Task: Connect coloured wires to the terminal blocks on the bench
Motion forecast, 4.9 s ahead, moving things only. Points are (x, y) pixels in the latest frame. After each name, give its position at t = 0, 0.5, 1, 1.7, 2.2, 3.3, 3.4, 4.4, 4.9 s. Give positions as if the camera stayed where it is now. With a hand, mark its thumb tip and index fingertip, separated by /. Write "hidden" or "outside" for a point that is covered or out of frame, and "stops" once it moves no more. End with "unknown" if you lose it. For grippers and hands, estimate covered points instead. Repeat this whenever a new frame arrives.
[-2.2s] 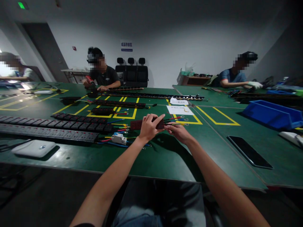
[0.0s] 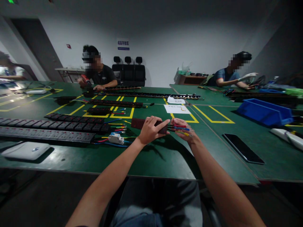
left hand: (169, 134)/(169, 120) (169, 136)/(171, 124) (168, 130)/(166, 117) (166, 127)/(163, 114) (166, 126)/(162, 113) (166, 127)/(162, 114) stops
right hand: (173, 121)/(173, 122) (170, 125)/(170, 126) (171, 121)/(170, 120) (168, 126)/(168, 119) (170, 123)/(171, 121) (170, 121)/(173, 120) (170, 121)/(173, 120) (169, 124)/(166, 119) (170, 125)/(167, 119)

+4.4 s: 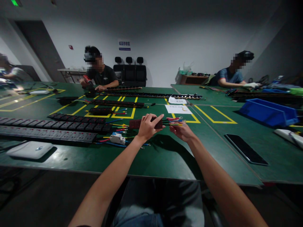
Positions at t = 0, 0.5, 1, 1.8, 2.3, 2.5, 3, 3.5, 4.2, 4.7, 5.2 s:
left hand: (165, 127)/(163, 115) (165, 127)/(163, 115) (164, 127)/(163, 115) (162, 128)/(162, 116) (162, 132)/(161, 122) stops
right hand: (170, 124)/(167, 119) (171, 126)/(168, 119) (170, 128)/(167, 118) (175, 120)/(172, 119) (179, 120)/(176, 121) (177, 121)/(175, 124) (177, 120)/(175, 129) (174, 122)/(176, 129) (169, 126)/(174, 132) (170, 127)/(173, 125) (170, 126)/(174, 127)

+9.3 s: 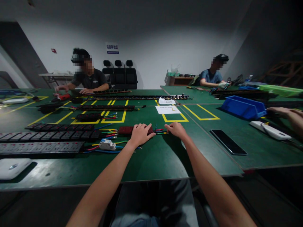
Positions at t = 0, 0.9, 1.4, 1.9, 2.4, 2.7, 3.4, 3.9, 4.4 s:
left hand: (156, 133)/(151, 124) (156, 133)/(151, 124) (156, 133)/(151, 124) (156, 133)/(151, 124) (155, 134)/(152, 123) (154, 127)/(149, 116) stops
right hand: (165, 125)/(168, 132) (163, 125)/(166, 131) (163, 126)/(166, 133) (163, 126)/(166, 132) (166, 121)/(166, 127) (170, 115)/(166, 122) (163, 119)/(162, 122) (163, 120)/(163, 124) (159, 123)/(159, 125)

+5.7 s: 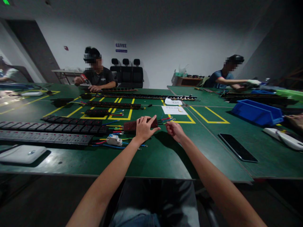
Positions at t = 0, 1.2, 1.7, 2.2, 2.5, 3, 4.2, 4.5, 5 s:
left hand: (161, 128)/(155, 116) (161, 128)/(155, 115) (159, 127)/(154, 115) (159, 127)/(155, 115) (159, 127)/(155, 115) (160, 126)/(155, 115) (160, 131)/(156, 123) stops
right hand: (166, 123)/(168, 125) (168, 120)/(168, 123) (169, 119)/(169, 122) (168, 118)/(168, 122) (168, 118)/(168, 122) (168, 119)/(169, 123) (174, 121)/(171, 123) (171, 127)/(171, 126) (171, 128)/(170, 128)

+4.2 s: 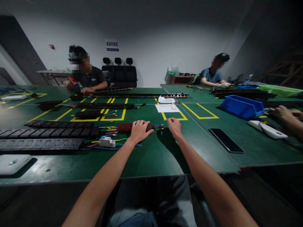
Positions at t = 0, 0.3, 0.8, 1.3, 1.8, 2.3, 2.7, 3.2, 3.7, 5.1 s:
left hand: (154, 130)/(150, 122) (153, 129)/(150, 122) (152, 130)/(150, 122) (152, 130)/(150, 123) (152, 130)/(149, 122) (147, 127)/(144, 119) (126, 126)/(127, 123) (124, 130)/(122, 129) (124, 130)/(121, 130) (138, 131)/(136, 126)
right hand: (168, 120)/(165, 121) (164, 125)/(164, 125) stops

